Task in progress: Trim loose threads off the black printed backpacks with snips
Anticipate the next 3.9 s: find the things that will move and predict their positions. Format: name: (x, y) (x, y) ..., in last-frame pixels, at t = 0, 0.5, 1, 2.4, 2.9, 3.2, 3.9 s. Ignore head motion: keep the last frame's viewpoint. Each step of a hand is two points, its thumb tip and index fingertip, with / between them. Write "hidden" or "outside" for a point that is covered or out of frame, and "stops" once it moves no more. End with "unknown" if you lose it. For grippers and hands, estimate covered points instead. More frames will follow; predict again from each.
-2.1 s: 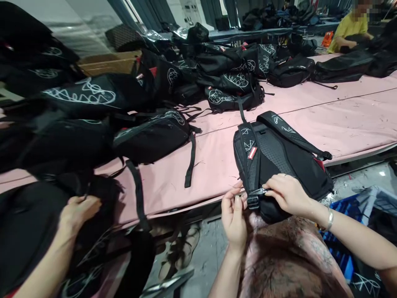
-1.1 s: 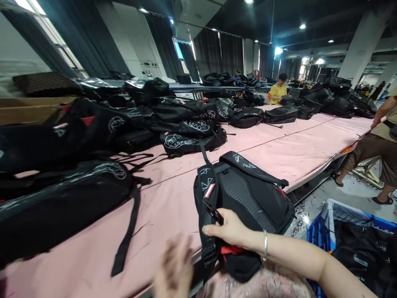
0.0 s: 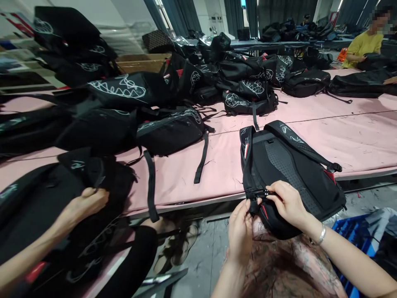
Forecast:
black thread snips: (265, 193) (263, 194) (266, 193) (267, 188) (286, 172) (288, 185) (293, 216)
right hand: (270, 194)/(267, 194) (268, 196)/(264, 196) (271, 195)/(267, 193) (259, 198)/(265, 184) (283, 178)/(281, 174) (287, 188)/(289, 178) (299, 220)/(293, 215)

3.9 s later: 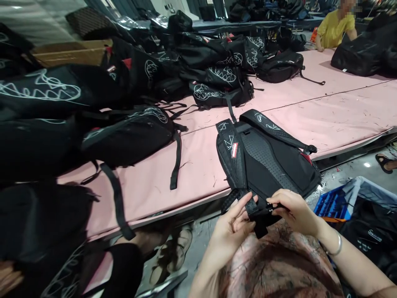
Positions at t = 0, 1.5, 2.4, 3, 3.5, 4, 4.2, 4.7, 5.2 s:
black printed backpack: (267, 166) (266, 166) (265, 167) (262, 169) (252, 174) (244, 175) stops
black thread snips: (268, 207) (264, 197) (287, 185) (314, 149) (305, 171) (286, 191) (285, 189) (281, 175) (281, 174)
left hand: (257, 223)/(252, 194) (250, 210)/(252, 221) (201, 232)/(217, 251) (274, 222)/(280, 204) unknown
right hand: (274, 210)/(267, 206) (274, 199)/(267, 194) (292, 186)/(286, 181) (307, 152)/(307, 151) (296, 183)/(289, 171) (272, 204)/(270, 192) (277, 195)/(275, 184) (281, 177)/(283, 175) (282, 176)/(284, 175)

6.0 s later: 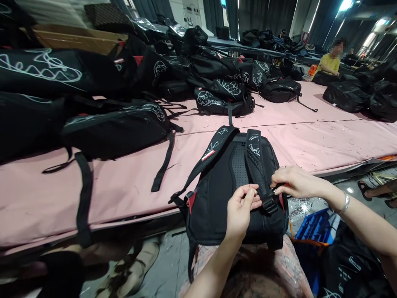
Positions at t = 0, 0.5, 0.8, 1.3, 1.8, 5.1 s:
black thread snips: (273, 190) (274, 205) (262, 217) (275, 192) (269, 192) (288, 210)
left hand: (256, 190)/(256, 192) (246, 181)/(249, 189) (261, 185)/(253, 194) (251, 186)/(247, 191) (255, 188)/(248, 192) (231, 223)/(235, 234)
right hand: (272, 193)/(275, 191) (266, 210)/(267, 202) (269, 210)/(267, 216) (281, 198)/(279, 192) (275, 194)/(274, 192) (288, 220)/(287, 206)

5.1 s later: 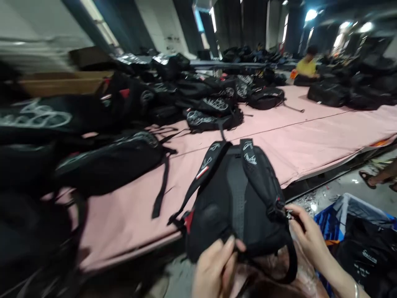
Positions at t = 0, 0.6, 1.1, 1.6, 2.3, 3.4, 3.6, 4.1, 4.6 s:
black printed backpack: (239, 203) (236, 198) (237, 198) (237, 198) (239, 198) (246, 198) (243, 196) (248, 190) (246, 182)
black thread snips: (287, 214) (251, 234) (256, 225) (271, 215) (259, 217) (289, 205) (287, 208) (282, 199) (276, 185)
left hand: (230, 238)/(236, 249) (249, 240)/(254, 247) (249, 238)/(253, 236) (247, 246)/(255, 254) (247, 240)/(246, 234) (257, 214)/(260, 225) (277, 199)/(269, 213) (260, 182)/(256, 190) (258, 179)/(254, 182)
right hand: (289, 224)/(286, 210) (264, 231)/(255, 226) (267, 225)/(259, 224) (265, 223)/(260, 209) (269, 216)/(263, 215) (287, 210)/(283, 199) (281, 211)/(277, 202) (282, 202)/(279, 199) (268, 188)/(269, 193)

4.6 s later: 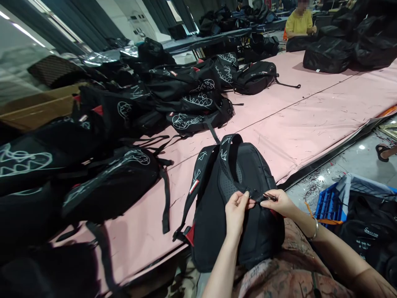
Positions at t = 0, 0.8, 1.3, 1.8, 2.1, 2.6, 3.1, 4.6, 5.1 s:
black printed backpack: (236, 200) (234, 201) (234, 201) (236, 202) (236, 203) (237, 203) (238, 203) (238, 213) (236, 213)
black thread snips: (269, 197) (269, 212) (273, 208) (282, 202) (282, 207) (279, 211) (280, 210) (309, 184) (262, 195)
left hand: (248, 195)/(245, 197) (255, 203)/(255, 215) (265, 211)/(261, 214) (264, 209)/(264, 207) (258, 201)/(251, 212) (257, 200)/(259, 206) (259, 202)/(262, 206) (188, 209)/(183, 202) (204, 233)/(204, 225)
right hand: (261, 203)/(262, 206) (267, 214)/(265, 217) (267, 212)/(268, 213) (283, 202)/(279, 199) (279, 213)/(279, 204) (279, 216)/(277, 208) (278, 214)/(276, 207) (300, 190)/(304, 189) (266, 205)/(266, 197)

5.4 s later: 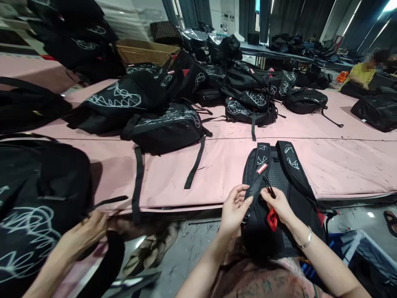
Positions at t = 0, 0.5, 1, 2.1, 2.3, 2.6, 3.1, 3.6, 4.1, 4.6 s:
black thread snips: (269, 186) (260, 191) (260, 195) (274, 186) (271, 186) (269, 183) (270, 184) (268, 184) stops
left hand: (254, 199)/(249, 188) (242, 189)/(243, 190) (241, 189)/(244, 193) (263, 192)/(263, 185) (262, 192)/(262, 184) (262, 191)/(261, 185) (262, 191)/(262, 185) (264, 191)/(263, 185) (266, 190)/(266, 184) (268, 191)/(267, 184)
right hand: (262, 193)/(262, 194) (262, 196)/(262, 193) (260, 199)/(262, 196) (278, 191)/(277, 185) (274, 191)/(272, 186) stops

